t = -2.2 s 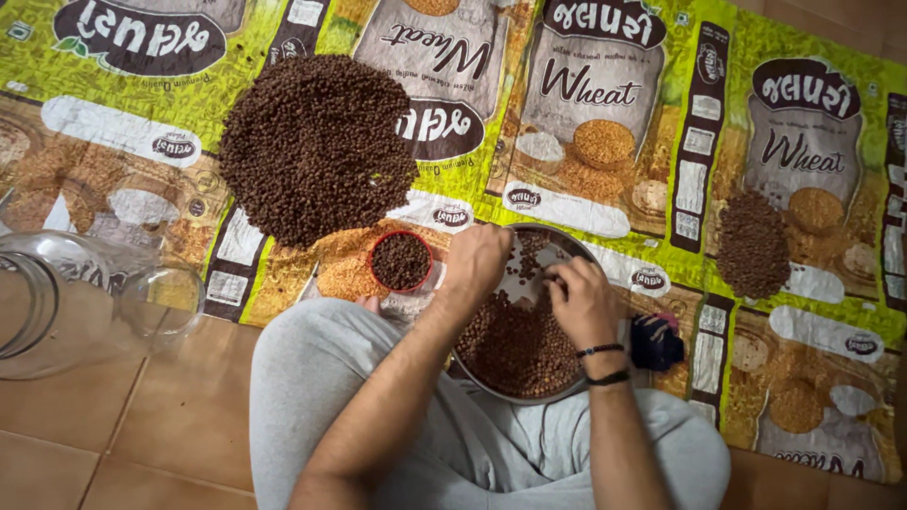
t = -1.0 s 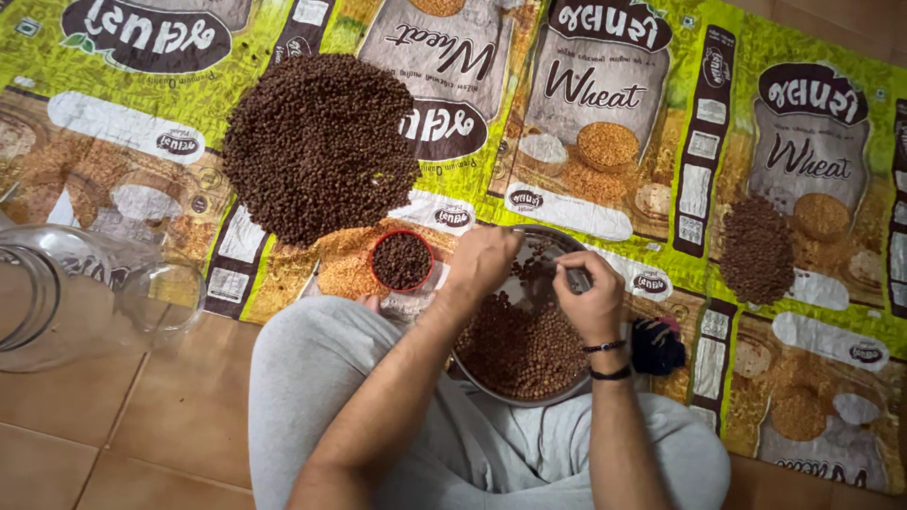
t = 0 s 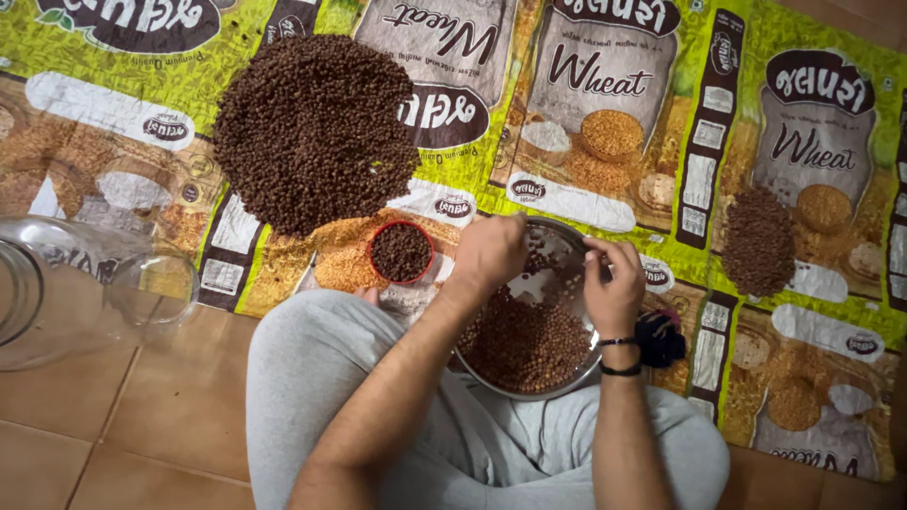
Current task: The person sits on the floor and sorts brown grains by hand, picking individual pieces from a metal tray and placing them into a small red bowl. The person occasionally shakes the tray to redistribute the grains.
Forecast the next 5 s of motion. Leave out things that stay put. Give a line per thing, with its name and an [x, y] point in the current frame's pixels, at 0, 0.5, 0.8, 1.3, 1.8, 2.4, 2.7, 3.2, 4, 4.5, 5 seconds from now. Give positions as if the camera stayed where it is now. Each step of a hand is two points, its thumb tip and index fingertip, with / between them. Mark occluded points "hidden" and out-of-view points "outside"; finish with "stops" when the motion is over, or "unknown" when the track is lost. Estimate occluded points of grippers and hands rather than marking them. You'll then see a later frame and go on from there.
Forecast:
round metal tray of brown grains: [529, 309] [529, 309] [529, 309] [529, 309] [529, 309] [529, 309] [529, 309] [531, 309] [565, 332] [561, 353] [572, 381]
left hand: [518, 235]/[521, 234] [540, 216]/[551, 254] [509, 205]/[524, 197] [524, 214]/[535, 226] [547, 219]/[541, 256] [449, 218]/[434, 219] [452, 224]/[449, 219] [445, 269]/[436, 263] [475, 316]/[471, 286] [470, 337]/[472, 309] [479, 352]/[484, 326]
right hand: [589, 254]/[588, 241] [573, 260]/[576, 250] [556, 258]/[552, 248] [550, 266]/[560, 258] [595, 253]/[598, 247] [641, 273]/[638, 267] [669, 299]/[667, 293] [628, 341]/[647, 319] [666, 375]/[667, 354] [674, 396]/[674, 373] [684, 451]/[686, 423]

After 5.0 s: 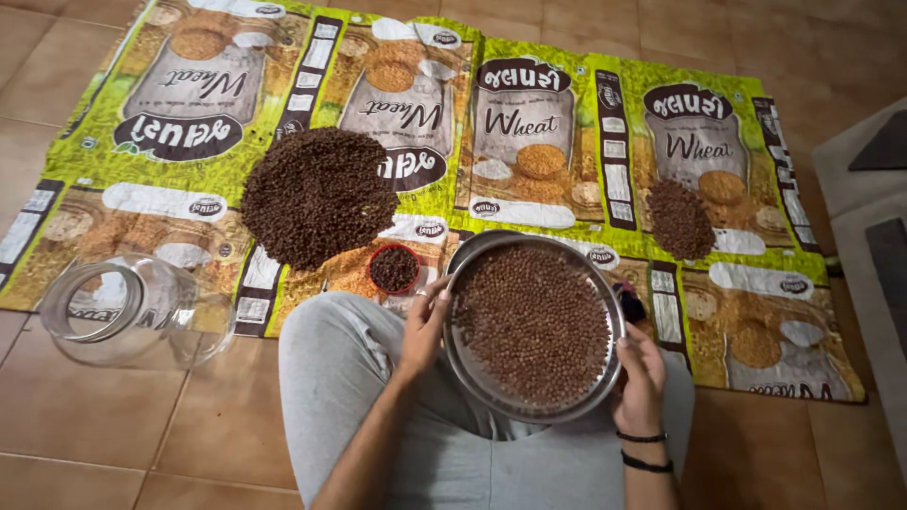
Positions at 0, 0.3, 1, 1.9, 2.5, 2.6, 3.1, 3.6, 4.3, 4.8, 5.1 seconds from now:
round metal tray of brown grains: [533, 327] [546, 352] [542, 353] [537, 353] [536, 354] [535, 352] [540, 355] [536, 354] [551, 355] [543, 359] [543, 358]
left hand: [449, 299]/[450, 285] [461, 317]/[467, 312] [463, 316]/[469, 312] [459, 314]/[464, 310] [458, 314]/[463, 311] [458, 313]/[463, 309] [461, 314]/[466, 311] [459, 313]/[464, 311] [466, 321]/[473, 302] [459, 317]/[465, 300] [460, 315]/[467, 297]
right hand: [623, 344]/[620, 327] [624, 356]/[630, 338] [480, 326]/[489, 297] [500, 384]/[499, 369] [491, 313]/[497, 289] [480, 328]/[483, 312] [555, 369]/[574, 331] [535, 378]/[519, 360] [630, 334]/[625, 314] [635, 343]/[629, 324] [636, 344]/[632, 326]

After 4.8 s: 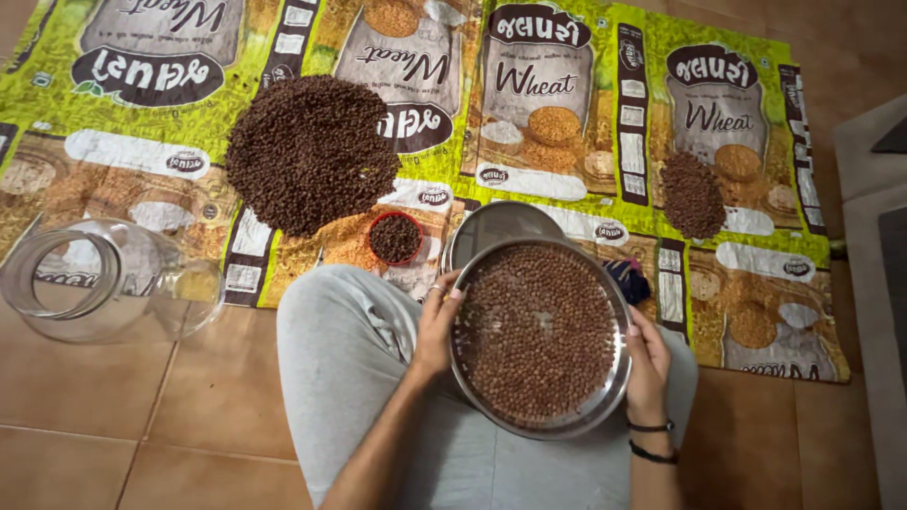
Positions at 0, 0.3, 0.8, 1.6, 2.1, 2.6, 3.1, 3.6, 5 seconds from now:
round metal tray of brown grains: [540, 337] [539, 336] [564, 348] [549, 340] [545, 341] [543, 342] stops
left hand: [460, 295]/[466, 276] [463, 293]/[469, 273] [479, 307]/[480, 282] [472, 296]/[472, 292] stops
right hand: [637, 328]/[632, 308] [638, 329]/[635, 310] [652, 338]/[649, 320] [624, 340]/[636, 313] [599, 376]/[587, 353] [601, 371]/[583, 350] [595, 390]/[578, 378] [542, 409]/[551, 374] [500, 367]/[498, 336]

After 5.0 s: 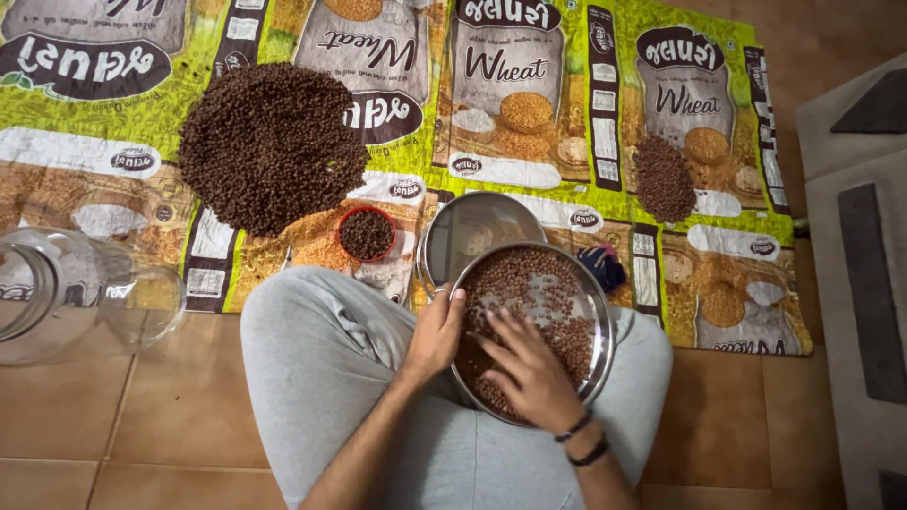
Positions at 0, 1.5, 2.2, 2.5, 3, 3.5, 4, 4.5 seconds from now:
round metal tray of brown grains: [531, 333] [534, 332] [528, 330] [526, 328] [525, 316] [516, 304] [538, 305] [520, 304]
left hand: [458, 291]/[459, 288] [457, 287]/[461, 286] [457, 287]/[458, 282] [456, 286]/[458, 283] [442, 277]/[449, 272] [429, 274]/[440, 270] [440, 278]/[443, 269] [437, 275]/[443, 271]
right hand: [492, 365]/[490, 332] [479, 350]/[476, 325] [528, 337]/[543, 301] [495, 367]/[495, 353] [606, 305]/[613, 282] [617, 292]/[604, 273] [625, 291]/[611, 273] [616, 293]/[609, 280]

